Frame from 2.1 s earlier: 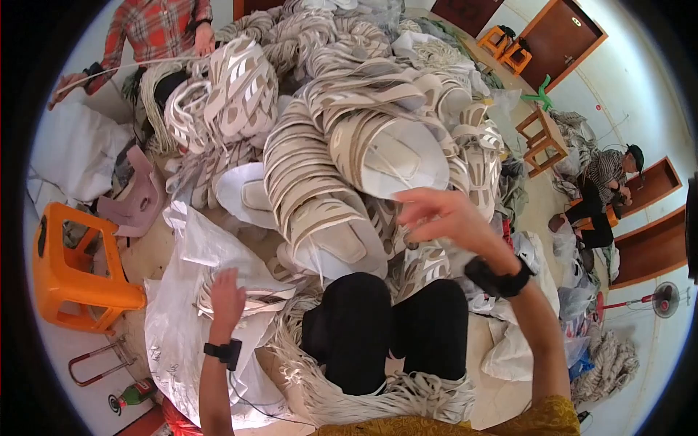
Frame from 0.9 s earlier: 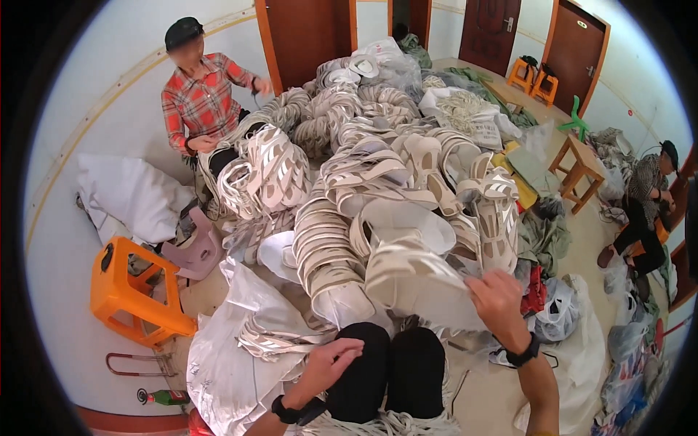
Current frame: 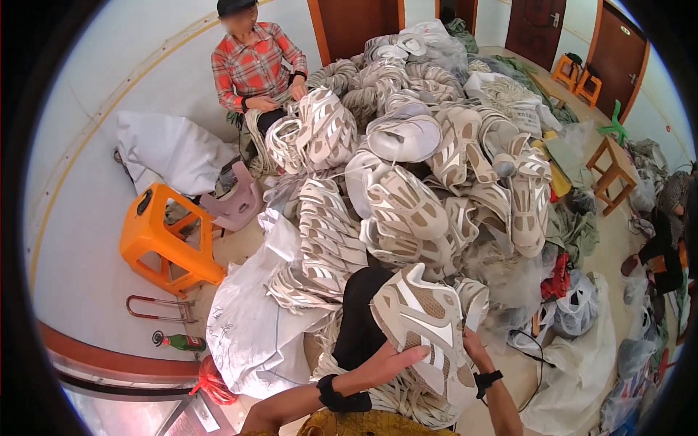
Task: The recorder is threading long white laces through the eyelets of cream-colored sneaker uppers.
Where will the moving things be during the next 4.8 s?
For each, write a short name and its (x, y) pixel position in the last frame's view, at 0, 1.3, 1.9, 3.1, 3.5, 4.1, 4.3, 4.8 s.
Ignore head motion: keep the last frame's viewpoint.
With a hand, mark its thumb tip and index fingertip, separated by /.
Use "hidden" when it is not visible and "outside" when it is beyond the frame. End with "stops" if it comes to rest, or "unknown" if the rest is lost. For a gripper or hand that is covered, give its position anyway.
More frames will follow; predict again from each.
cream sneaker upper: (423, 330) (415, 321) (417, 327) (498, 308) (626, 213) (550, 270) (466, 307) (441, 329)
cream sneaker upper: (471, 302) (472, 316) (474, 315) hidden (460, 317) (382, 271) (335, 254) (377, 253)
left hand: (420, 349)/(426, 328) (384, 302)/(393, 298) (385, 311)/(391, 301) (449, 360)/(464, 342) (464, 341)/(465, 339) (349, 263)/(354, 252) (383, 280)/(389, 273) (416, 319)/(425, 301)
right hand: (451, 342)/(449, 321) (465, 327)/(468, 315) (443, 369)/(451, 342) (544, 307)/(545, 266) unknown

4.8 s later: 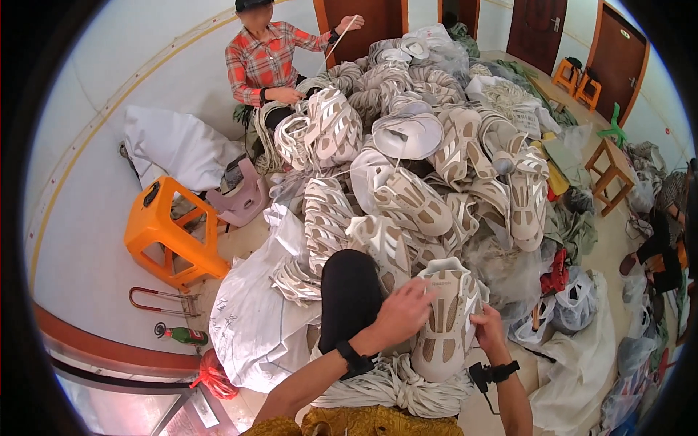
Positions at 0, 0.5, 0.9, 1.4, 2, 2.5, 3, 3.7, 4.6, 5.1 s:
cream sneaker upper: (445, 318) (437, 319) (438, 316) (436, 315) (432, 318) (432, 308) stops
long white shoelace: hidden hidden hidden hidden hidden (474, 380) (547, 365) (444, 383) (550, 384) (469, 400)
bundle of white laces: (395, 389) (395, 389) (395, 389) (395, 389) (395, 389) (395, 389) (413, 383) (411, 379) (425, 381) (410, 383)
left hand: (421, 306)/(430, 287) (414, 330)/(428, 311) (409, 346)/(405, 327) (420, 316)/(407, 306) (409, 327)/(406, 300) (401, 328)/(406, 305) (426, 390)/(439, 370) (389, 369)/(397, 356) (421, 399)/(421, 392) (459, 410)/(449, 411)
right hand: (471, 318)/(469, 300) (458, 288)/(459, 263) (454, 373)/(455, 361) (460, 376)/(463, 375) (453, 377)/(453, 378) (487, 387)/(492, 384) (623, 336)/(628, 332) (452, 388)/(456, 384) (664, 338)/(657, 340) (465, 413)/(463, 390)

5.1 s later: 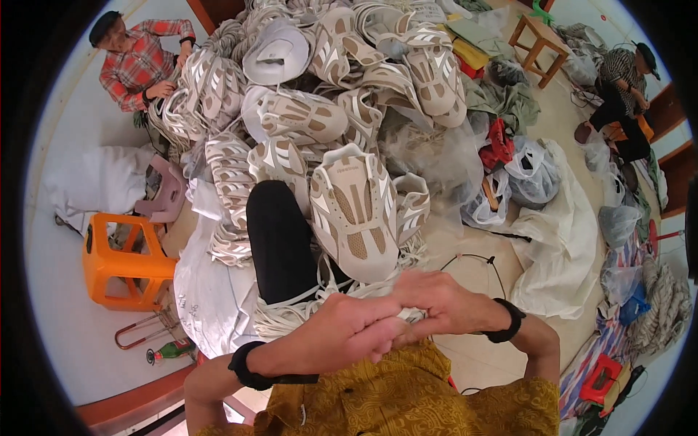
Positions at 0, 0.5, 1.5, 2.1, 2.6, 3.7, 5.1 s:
long white shoelace: (410, 316) (480, 283) (396, 218) (364, 243) (364, 230) (355, 236) (362, 228)
left hand: (394, 335)/(386, 337) (325, 363)/(317, 356) (333, 239)/(340, 259) (365, 234)/(383, 237) (363, 291)/(375, 269) (353, 294)/(369, 275) (347, 235)/(348, 231)
right hand: (415, 334)/(402, 303) (644, 163)/(640, 155) (469, 204)/(468, 194) (382, 249)/(375, 241) (376, 231)/(374, 222) (369, 227)/(369, 226) (364, 228)/(364, 221)

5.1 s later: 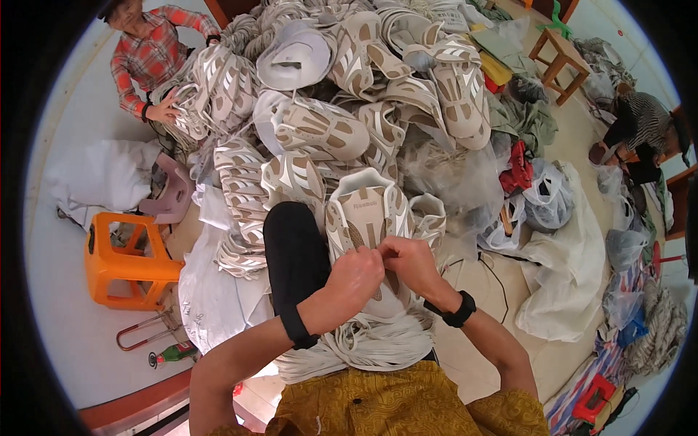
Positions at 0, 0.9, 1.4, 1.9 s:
cream sneaker upper: (369, 234) (390, 244) (382, 257) (349, 259)
long white shoelace: (381, 259) (375, 256) (371, 262) (356, 269)
left hand: (365, 266)/(366, 262) (364, 266)/(363, 259) (366, 263)/(354, 263) (357, 288)/(353, 272)
right hand: (383, 259)/(383, 251) (377, 257)/(378, 249) (380, 265)/(379, 253) (366, 271)/(367, 268)

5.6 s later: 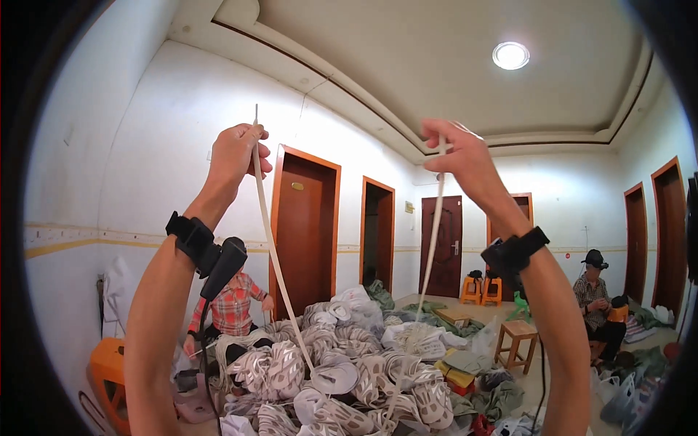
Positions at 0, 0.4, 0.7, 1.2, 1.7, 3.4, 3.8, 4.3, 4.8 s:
cream sneaker upper: (406, 432) (406, 432) (406, 432) (406, 432) outside (373, 435) (384, 432) stops
long white shoelace: (300, 343) (318, 384) outside outside outside outside outside outside outside
left hand: (259, 127)/(265, 139) (261, 107)/(265, 115) (170, 218)/(173, 221) outside outside outside outside outside outside
right hand: (428, 165)/(425, 128) (432, 141)/(427, 121) (588, 216)/(582, 211) outside outside outside outside outside outside

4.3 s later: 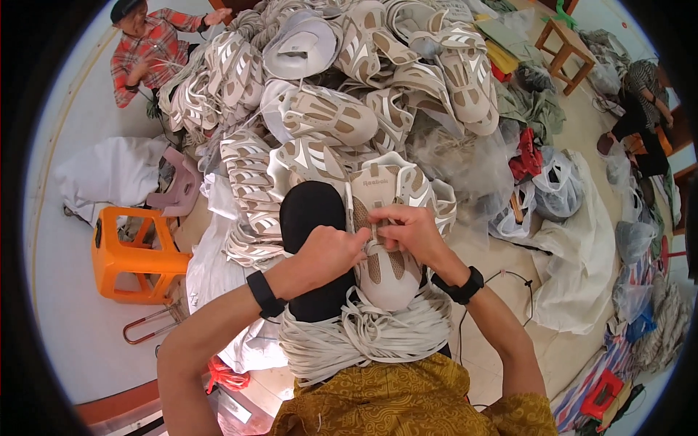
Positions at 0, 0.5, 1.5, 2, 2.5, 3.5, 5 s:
cream sneaker upper: (388, 231) (390, 228) (405, 225) (399, 230) stops
long white shoelace: (372, 246) (364, 250) (354, 255) (396, 246) (394, 247) (386, 245) (380, 249)
left hand: (365, 258)/(357, 241) (366, 236)/(356, 252) (353, 206)/(353, 216) (384, 230)/(385, 236) (390, 236)/(384, 244) (384, 237)/(395, 239) (383, 236)/(380, 243)
right hand: (386, 232)/(374, 217) (383, 233)/(371, 218) (376, 259)/(369, 247) (420, 243)/(414, 235) (406, 247)/(408, 246) (396, 240)/(400, 225) (405, 242)/(411, 243)

